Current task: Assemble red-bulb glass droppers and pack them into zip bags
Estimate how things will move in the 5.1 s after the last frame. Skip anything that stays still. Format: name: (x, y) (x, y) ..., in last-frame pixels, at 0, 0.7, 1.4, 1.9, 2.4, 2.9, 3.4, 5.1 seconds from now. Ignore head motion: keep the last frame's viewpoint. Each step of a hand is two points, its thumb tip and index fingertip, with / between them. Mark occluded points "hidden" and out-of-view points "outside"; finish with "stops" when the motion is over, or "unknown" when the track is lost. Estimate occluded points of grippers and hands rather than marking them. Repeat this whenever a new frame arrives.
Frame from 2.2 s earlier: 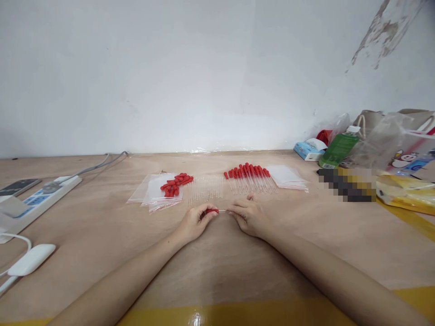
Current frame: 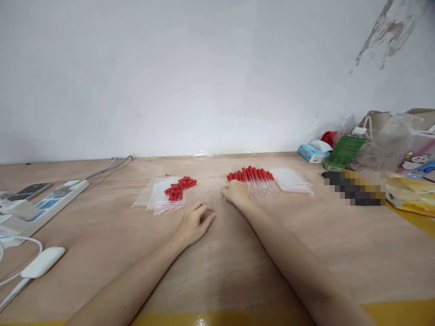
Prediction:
red rubber bulb: hidden (185, 176) (176, 174) (209, 210) (210, 210) (210, 219) (212, 223) hidden
clear glass dropper tube: (226, 188) (239, 200) (238, 200) (225, 208) (224, 210) (224, 216) (224, 221) hidden
left hand: (212, 214)/(214, 213) (189, 177)/(192, 178) (181, 175)/(181, 172) (212, 213)/(206, 211) (213, 214)/(215, 208) (214, 221)/(217, 220) (218, 226)/(220, 225) unknown
right hand: (226, 186)/(228, 191) (242, 205)/(245, 210) (241, 204)/(245, 209) (233, 212)/(230, 212) (230, 216)/(227, 216) (231, 216)/(226, 219) (229, 221)/(227, 228) (223, 187)/(227, 190)

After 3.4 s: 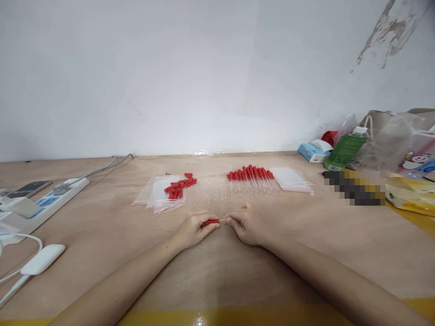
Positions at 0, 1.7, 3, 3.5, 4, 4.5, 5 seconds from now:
red rubber bulb: (188, 175) hidden (212, 212) (212, 212) (212, 216) (214, 223) (218, 206)
clear glass dropper tube: hidden (223, 188) (236, 202) (226, 213) (226, 216) (227, 221) (230, 211)
right hand: (229, 220)/(227, 226) (224, 186)/(228, 189) (241, 205)/(236, 200) (236, 218)/(230, 215) (236, 219)/(230, 220) (233, 221)/(232, 226) (236, 211)/(235, 215)

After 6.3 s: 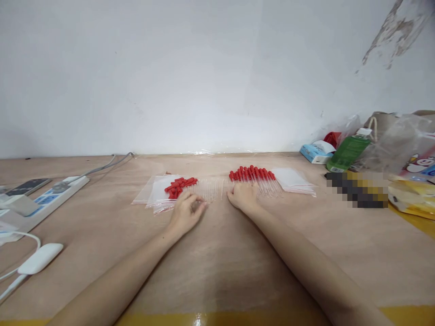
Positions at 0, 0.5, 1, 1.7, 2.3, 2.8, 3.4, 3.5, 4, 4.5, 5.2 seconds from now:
red rubber bulb: hidden (191, 180) (184, 174) (212, 210) (210, 214) (211, 219) (212, 222) (211, 219) (243, 181) hidden hidden
clear glass dropper tube: (229, 190) (230, 187) (228, 184) (226, 207) (225, 214) (226, 218) (225, 221) (225, 218) (246, 189) hidden hidden
left hand: (203, 202)/(203, 201) (192, 181)/(195, 180) (192, 177)/(189, 175) (213, 215)/(209, 212) (215, 214)/(217, 214) (218, 221)/(219, 223) (218, 223)/(220, 225) (217, 222)/(219, 221) (207, 213)/(211, 212) (207, 213)/(211, 213) (187, 185)/(182, 177)
right hand: (230, 190)/(234, 194) (232, 189)/(234, 190) (233, 190)/(232, 187) (238, 210)/(233, 211) (234, 216)/(231, 218) (235, 217)/(232, 220) (231, 219)/(235, 227) (231, 218)/(233, 225) (245, 185)/(246, 192) (236, 183)/(240, 189) (227, 191)/(226, 193)

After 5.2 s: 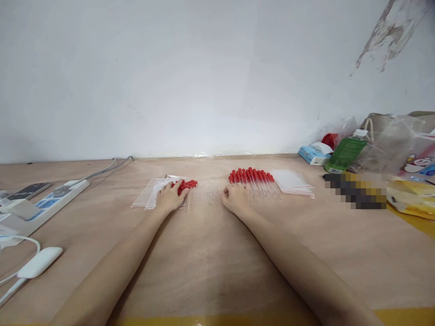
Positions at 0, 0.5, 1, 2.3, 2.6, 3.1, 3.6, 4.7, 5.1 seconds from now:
pile of red rubber bulbs: (184, 187) (195, 186) (197, 186) (191, 190) stops
red rubber bulb: hidden hidden (202, 181) (211, 212) (210, 214) (211, 220) (212, 224) (227, 179) (225, 178)
clear glass dropper tube: (226, 190) (231, 189) (235, 195) (225, 212) (224, 216) (225, 219) (225, 222) (232, 188) hidden
left hand: (187, 187)/(182, 180) (201, 187)/(190, 181) (207, 183)/(204, 181) (214, 215)/(215, 210) (214, 215)/(217, 213) (217, 222)/(218, 221) (219, 225)/(220, 224) (208, 217)/(208, 218) (208, 217)/(208, 218)
right hand: (226, 193)/(226, 195) (234, 193)/(233, 190) (236, 199)/(237, 197) (233, 214)/(227, 213) (232, 218)/(227, 219) (233, 219)/(226, 220) (229, 221)/(226, 224) (230, 187)/(233, 191) (230, 192)/(232, 195)

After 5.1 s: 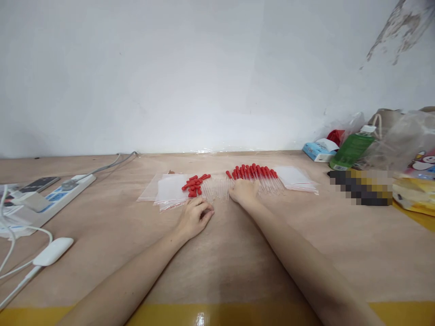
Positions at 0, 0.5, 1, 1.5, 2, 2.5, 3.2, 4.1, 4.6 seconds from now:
red rubber bulb: hidden hidden (198, 183) (195, 176) (214, 211) (213, 212) (216, 215) (220, 207) (234, 174)
clear glass dropper tube: hidden hidden (229, 187) (232, 180) (238, 211) (234, 207) (229, 215) (232, 210) (238, 182)
left hand: (212, 211)/(213, 212) (201, 190)/(203, 190) (198, 186)/(199, 191) (198, 177)/(200, 179) (217, 212)/(220, 212) (218, 214)/(219, 213) (219, 218)/(221, 218) (216, 213)/(218, 202) (216, 213)/(217, 214)
right hand: (234, 187)/(236, 191) (235, 189)/(236, 189) (232, 184)/(233, 187) (232, 179)/(236, 186) (249, 213)/(254, 216) (240, 208)/(241, 211) (236, 213)/(237, 218) (239, 211)/(238, 215) (234, 178)/(237, 185)

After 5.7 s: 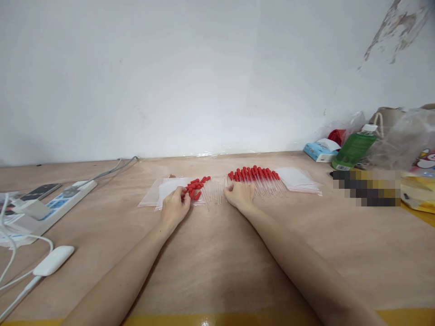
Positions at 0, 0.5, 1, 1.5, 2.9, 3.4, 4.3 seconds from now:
red rubber bulb: (184, 193) (192, 191) (214, 211) (216, 215) (236, 175) hidden hidden
clear glass dropper tube: (226, 187) (231, 196) (230, 206) (229, 214) (240, 183) hidden hidden
red rubber bulb: hidden hidden hidden hidden (193, 196) (186, 195) (212, 206)
clear glass dropper tube: hidden hidden hidden hidden hidden (227, 188) (232, 206)
left hand: (186, 195)/(188, 192) (193, 197)/(196, 187) (217, 213)/(218, 213) (218, 217)/(222, 217) (195, 197)/(196, 194) (190, 194)/(191, 192) (210, 209)/(210, 205)
right hand: (228, 188)/(230, 193) (240, 201)/(236, 200) (240, 209)/(238, 211) (238, 212)/(235, 216) (240, 180)/(241, 186) (228, 190)/(231, 193) (240, 212)/(233, 207)

